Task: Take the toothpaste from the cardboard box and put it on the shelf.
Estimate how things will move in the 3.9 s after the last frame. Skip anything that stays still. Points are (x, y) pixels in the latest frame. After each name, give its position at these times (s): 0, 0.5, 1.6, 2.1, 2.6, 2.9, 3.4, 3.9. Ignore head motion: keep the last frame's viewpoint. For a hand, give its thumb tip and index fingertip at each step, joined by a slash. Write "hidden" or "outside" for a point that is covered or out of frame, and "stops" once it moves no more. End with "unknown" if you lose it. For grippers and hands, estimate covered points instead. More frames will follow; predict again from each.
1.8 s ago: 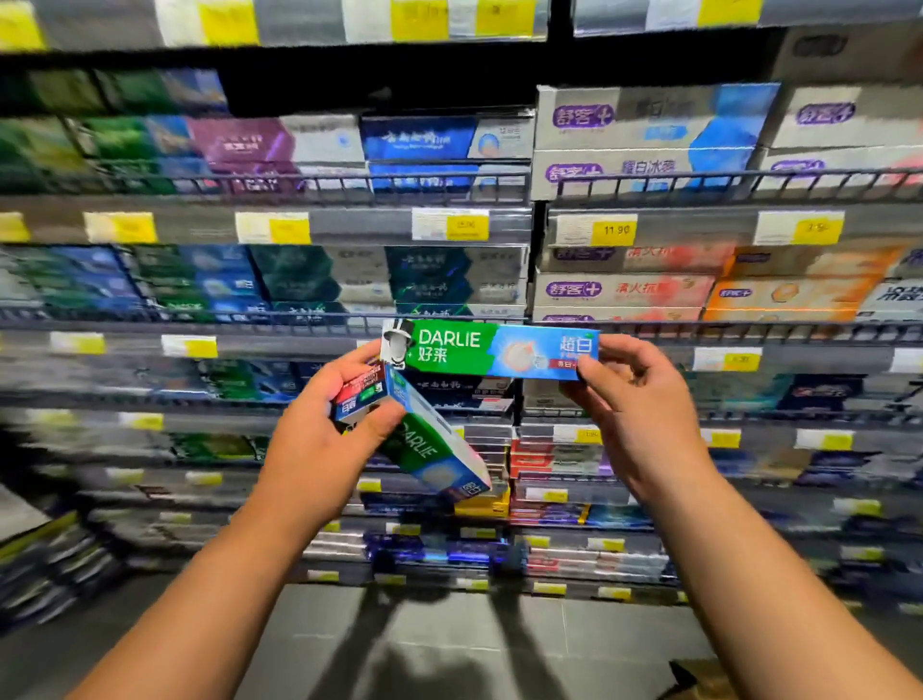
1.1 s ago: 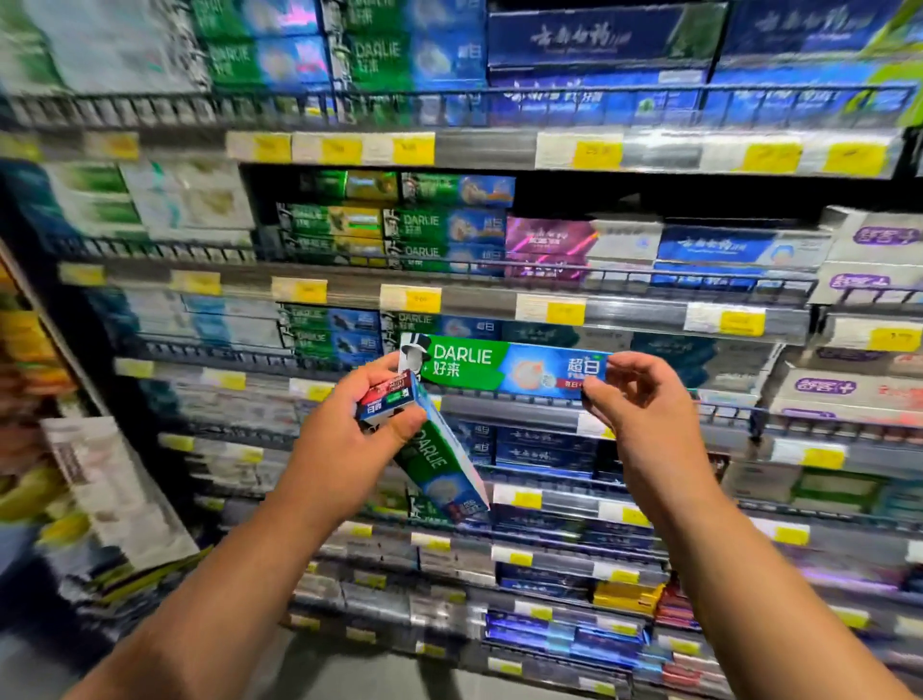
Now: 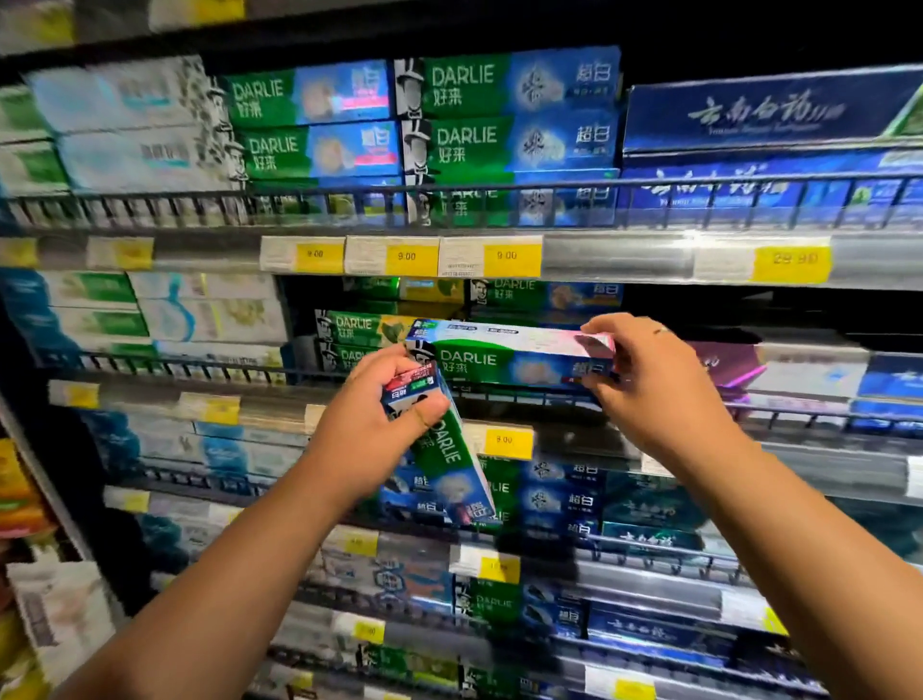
green and blue Darlie toothpaste box: (512, 355) (498, 356) hidden (477, 376) (477, 376) (477, 376) (477, 376) hidden
green and blue Darlie toothpaste box: (441, 447) (421, 431) (480, 372) (516, 338) (513, 350) (511, 349) (499, 348) hidden
left hand: (452, 392)/(432, 378) (443, 389)/(432, 377) (412, 334)/(428, 345) (441, 318)/(430, 311) (452, 344)/(431, 329) (459, 352)/(425, 319) (621, 412)/(622, 354) outside
right hand: (581, 377)/(580, 336) (597, 376)/(584, 343) (546, 404)/(562, 369) (585, 364)/(590, 315) (588, 352)/(588, 323) (583, 364)/(588, 321) (687, 430)/(708, 375) outside

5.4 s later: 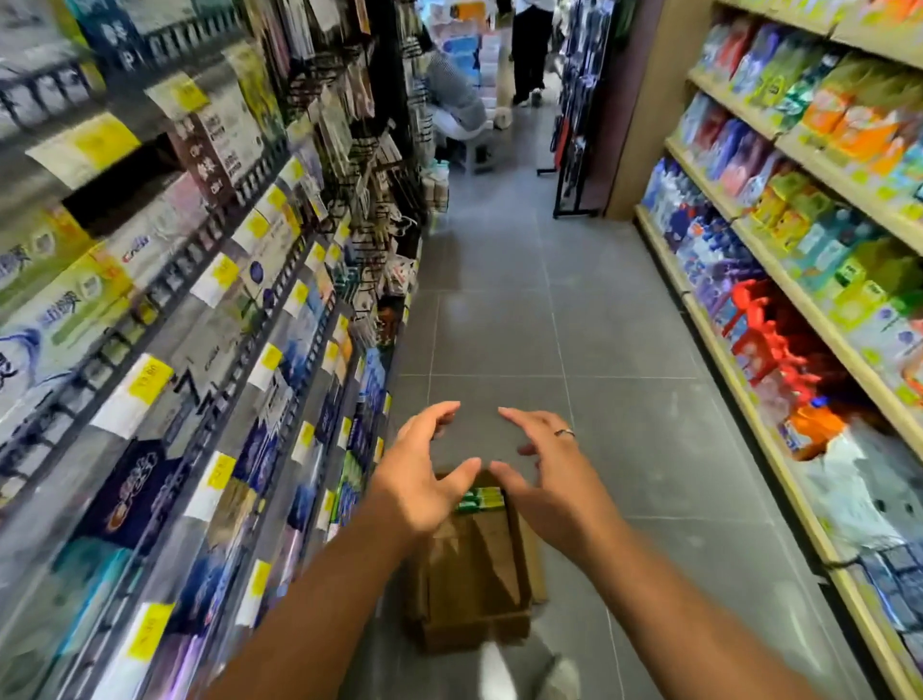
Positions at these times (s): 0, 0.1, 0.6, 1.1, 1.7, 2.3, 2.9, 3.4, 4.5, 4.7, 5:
green and yellow Darlie toothpaste box: (480, 492) (480, 492) (480, 492) (480, 492) (480, 492) (469, 493) (471, 503) (473, 494) (454, 432) (441, 434) (415, 465)
green and yellow Darlie toothpaste box: (480, 504) (480, 504) (480, 504) (480, 504) (480, 504) (468, 512) (470, 533) (470, 521) (447, 497) (434, 507) (392, 606)
left hand: (486, 458)/(465, 402) (496, 434)/(474, 386) (478, 453)/(468, 424) (457, 493)/(451, 475) (459, 517)/(455, 495) (444, 520)/(448, 504) (452, 519)/(455, 509) (453, 506)/(440, 495) (412, 478)/(399, 455) (392, 488)/(378, 460) (350, 562)/(320, 519)
right hand: (493, 457)/(497, 401) (499, 435)/(501, 388) (501, 452)/(504, 429) (485, 489)/(487, 471) (483, 497)/(482, 485) (487, 492)/(484, 488) (487, 502)/(484, 493) (482, 492)/(492, 483) (490, 423)/(492, 409) (488, 424)/(490, 406) (481, 449)/(488, 429)

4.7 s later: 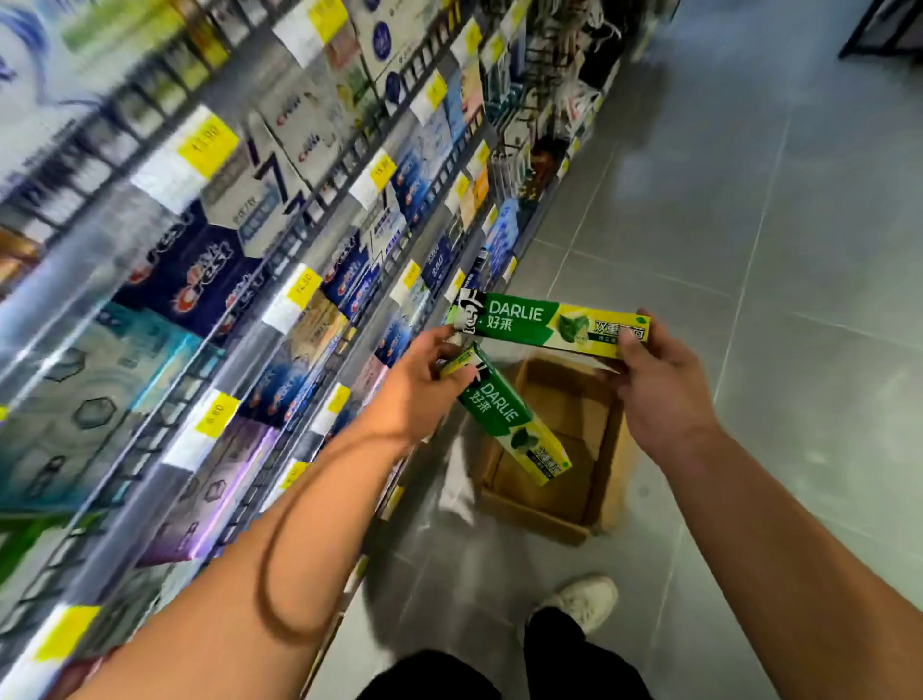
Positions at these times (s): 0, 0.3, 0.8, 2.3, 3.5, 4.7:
green and yellow Darlie toothpaste box: (552, 325) (477, 394) hidden hidden hidden hidden
green and yellow Darlie toothpaste box: (509, 416) (373, 593) hidden hidden hidden hidden
left hand: (467, 371)/(461, 332) (366, 458)/(346, 389) unknown
right hand: (624, 333)/(635, 308) (602, 379)/(628, 349) outside unknown

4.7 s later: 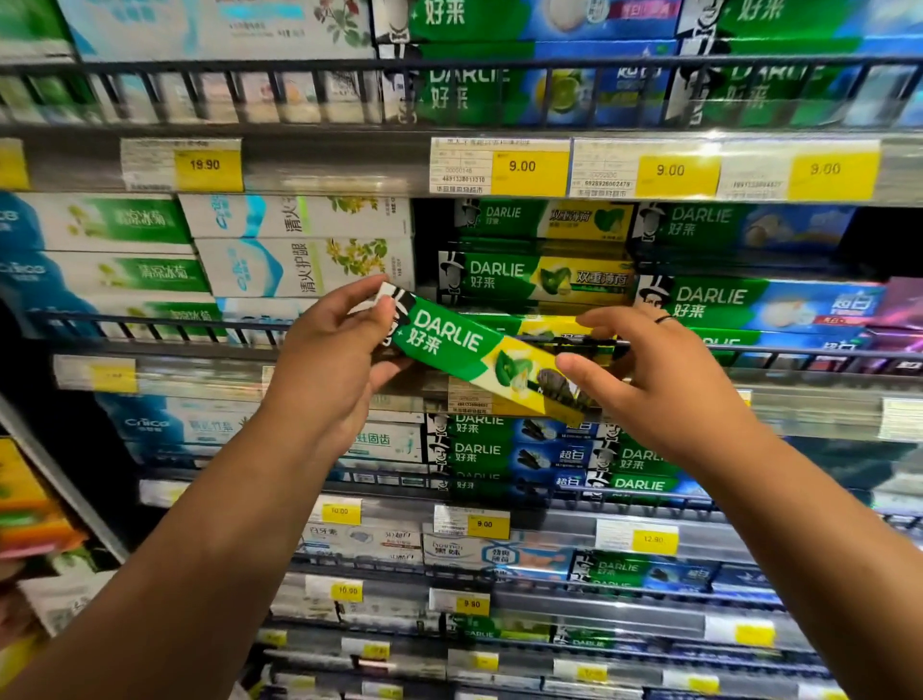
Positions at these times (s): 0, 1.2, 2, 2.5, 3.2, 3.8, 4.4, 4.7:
green and yellow Darlie toothpaste box: (487, 354) (514, 295) stops
left hand: (387, 302)/(389, 277) (418, 287)/(399, 244) (427, 295)/(411, 254) (417, 320)/(405, 288) (423, 322)/(414, 293) (420, 321)/(412, 290) (564, 327)/(556, 268) (701, 333)/(669, 257)
right hand: (560, 358)/(574, 316) (596, 303)/(612, 269) (591, 322)/(593, 275) (598, 355)/(619, 311) (590, 351)/(620, 310) (590, 350)/(625, 301) (664, 346)/(673, 303) (793, 358)/(814, 304)

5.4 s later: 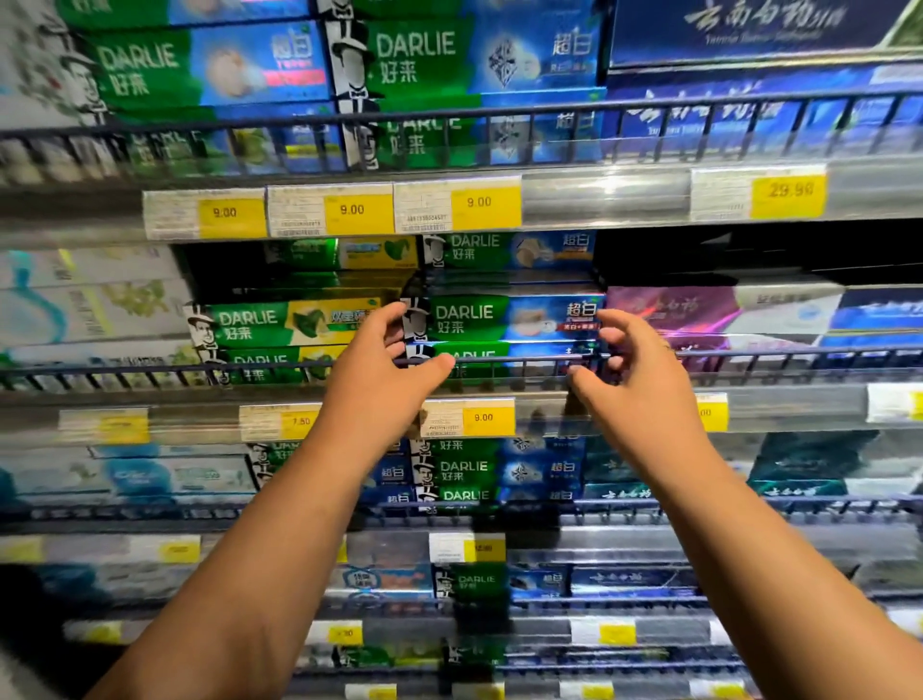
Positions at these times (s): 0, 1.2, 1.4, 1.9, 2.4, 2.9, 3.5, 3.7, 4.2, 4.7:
left hand: (450, 352)/(406, 297) (437, 356)/(397, 299) (433, 351)/(394, 300) (417, 355)/(385, 307) (418, 361)/(391, 314) (429, 357)/(410, 311) (629, 379)/(609, 310) (677, 370)/(650, 296) (710, 343)/(640, 276) (722, 339)/(639, 280)
right hand: (572, 366)/(591, 311) (572, 365)/(595, 316) (572, 364)/(594, 317) (570, 358)/(592, 317) (569, 360)/(590, 319) (572, 363)/(589, 318) (686, 366)/(706, 317) (745, 361)/(771, 313) (823, 352)/(840, 303) (817, 359)/(821, 314)

